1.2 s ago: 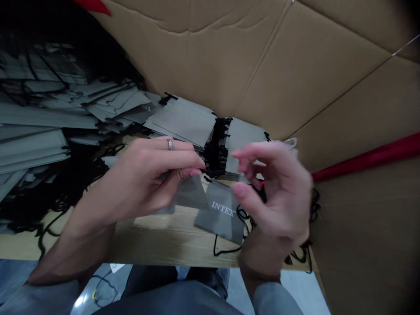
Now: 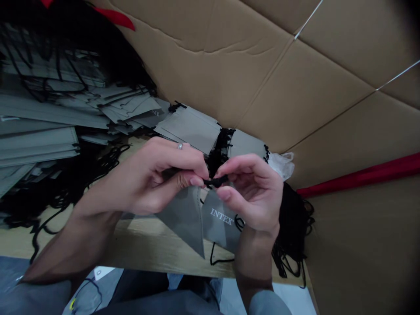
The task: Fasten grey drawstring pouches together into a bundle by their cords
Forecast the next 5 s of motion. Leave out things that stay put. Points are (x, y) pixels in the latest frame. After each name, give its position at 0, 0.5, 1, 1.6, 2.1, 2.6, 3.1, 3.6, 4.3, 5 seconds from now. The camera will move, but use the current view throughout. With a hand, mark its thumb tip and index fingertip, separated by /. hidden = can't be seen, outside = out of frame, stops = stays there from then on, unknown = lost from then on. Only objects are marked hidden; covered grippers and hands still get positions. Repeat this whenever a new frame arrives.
grey INTEX drawstring pouch: (184, 214) (187, 202) (190, 203) (180, 215) (180, 212) (184, 216) (178, 220) (176, 210) (173, 224) (174, 217)
left hand: (202, 177)/(200, 191) (197, 172)/(198, 188) (201, 172)/(199, 189) (201, 177)/(198, 190) (201, 173)/(196, 189) (206, 179)/(200, 193) (206, 183)/(197, 195) (200, 172)/(192, 186) (207, 189)/(194, 201) (204, 179)/(193, 193)
right hand: (212, 194)/(221, 175) (223, 175)/(226, 177) (202, 195)/(213, 181) (214, 200)/(217, 169) (221, 175)/(222, 178) (204, 196)/(216, 182) (220, 189)/(227, 175) (222, 172)/(221, 186) (204, 188)/(216, 200) (214, 176)/(230, 199)

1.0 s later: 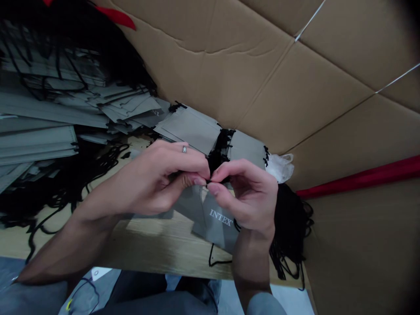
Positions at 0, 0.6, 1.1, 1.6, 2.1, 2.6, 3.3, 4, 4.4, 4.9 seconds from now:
grey INTEX drawstring pouch: (189, 204) (179, 216) (178, 213) (183, 217) (177, 221) (175, 211) (171, 225) (173, 218) (176, 218) (167, 237)
left hand: (200, 173)/(198, 190) (201, 178)/(197, 192) (201, 174)/(195, 190) (206, 180)/(200, 194) (205, 184)/(196, 196) (199, 173)/(192, 187) (207, 190)/(193, 202) (203, 180)/(193, 194) (201, 182)/(197, 197) (211, 196)/(194, 207)
right hand: (201, 196)/(213, 182) (213, 201)/(216, 169) (221, 176)/(221, 179) (204, 197)/(215, 183) (219, 190)/(227, 176) (222, 173)/(221, 187) (204, 189)/(215, 201) (213, 177)/(229, 200) (216, 206)/(224, 196) (206, 200)/(209, 210)

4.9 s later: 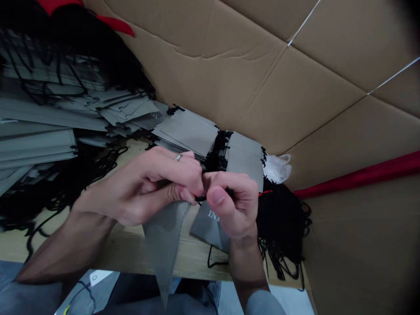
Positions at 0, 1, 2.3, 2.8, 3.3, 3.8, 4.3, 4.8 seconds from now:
grey INTEX drawstring pouch: (163, 234) (195, 201) (179, 204) (183, 198) (198, 187) (203, 193) (201, 198) (198, 200)
left hand: (205, 195)/(189, 206) (179, 166)/(190, 179) (206, 175)/(213, 169) (219, 173)/(223, 163) (213, 163)/(214, 165) (210, 176)/(212, 177) (204, 179)/(207, 182) (207, 173)/(210, 174)
right hand: (201, 199)/(206, 210) (225, 169)/(224, 168) (212, 170)/(218, 164) (211, 169)/(239, 168) (219, 168)/(216, 167) (220, 175)/(216, 174) (216, 181)/(213, 179) (217, 175)/(214, 171)

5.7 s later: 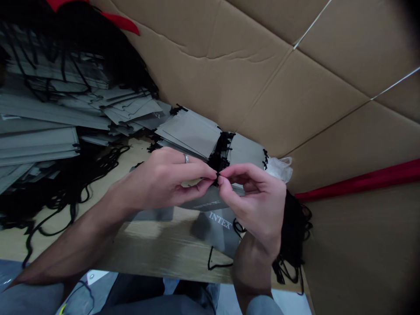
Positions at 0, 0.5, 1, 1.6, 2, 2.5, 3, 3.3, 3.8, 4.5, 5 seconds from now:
grey INTEX drawstring pouch: (205, 200) (204, 208) (213, 195) (209, 195) (205, 207) (186, 212) (167, 214) (171, 207) (180, 209) (185, 217) (177, 206)
left hand: (210, 178)/(214, 181) (209, 181)/(211, 183) (225, 179)/(226, 175) (215, 173)/(219, 177) (220, 176)/(220, 170) (210, 174)/(212, 185) (198, 180)/(203, 195) (199, 173)/(198, 181) (211, 175)/(214, 180) (214, 176)/(206, 189) (212, 168)/(203, 177)
right hand: (221, 179)/(220, 177) (222, 182)/(221, 182) (231, 168)/(232, 169) (225, 174)/(223, 173) (228, 172)/(228, 171) (219, 184)/(222, 173) (215, 190)/(221, 183) (217, 188)/(223, 173) (216, 185)/(220, 174) (212, 192)/(221, 180) (218, 176)/(219, 175)

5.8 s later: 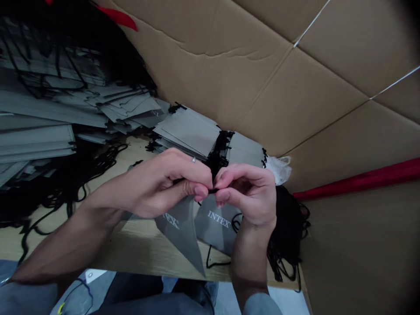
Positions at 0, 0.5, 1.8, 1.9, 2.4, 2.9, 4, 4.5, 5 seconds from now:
grey INTEX drawstring pouch: (178, 223) (174, 210) (159, 247) (159, 244) (145, 212) (137, 214) (141, 219) (144, 216) (144, 217)
grey INTEX drawstring pouch: (216, 224) (216, 224) (216, 224) (216, 224) (216, 224) (206, 223) (197, 211) (200, 213) (200, 215)
left hand: (212, 187)/(195, 206) (211, 171)/(192, 187) (217, 194)/(196, 215) (215, 191)/(199, 214) (201, 160)/(198, 171) (184, 165)/(183, 177) (205, 169)/(208, 174) (206, 171)/(208, 177) (205, 171)/(208, 178)
right hand: (208, 200)/(216, 187) (217, 185)/(217, 172) (212, 196)/(221, 188) (217, 195)/(224, 187) (207, 188)/(209, 188) (201, 190)/(205, 184) (215, 178)/(221, 179) stops

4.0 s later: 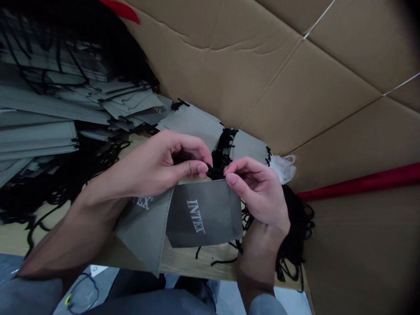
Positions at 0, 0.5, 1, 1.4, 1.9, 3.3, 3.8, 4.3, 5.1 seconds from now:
grey INTEX drawstring pouch: (144, 219) (148, 216) (147, 217) (148, 216) (147, 217) (145, 217) (145, 218) (159, 214) (202, 193)
grey INTEX drawstring pouch: hidden hidden hidden hidden hidden (204, 222) (205, 222) (208, 220) (194, 221)
left hand: (210, 168)/(212, 173) (210, 170)/(213, 176) (210, 171)/(213, 177) (209, 171)/(214, 176) (209, 174)/(213, 177) (206, 172)/(212, 179) (206, 173)/(212, 179) (209, 171)/(212, 172) (218, 157)/(216, 152)
right hand: (220, 177)/(226, 178) (223, 176)/(227, 180) (222, 176)/(226, 179) (223, 175)/(225, 178) (222, 175)/(225, 178) (221, 176)/(224, 178) (220, 176)/(223, 178) (220, 178)/(217, 183) (226, 167)/(225, 162)

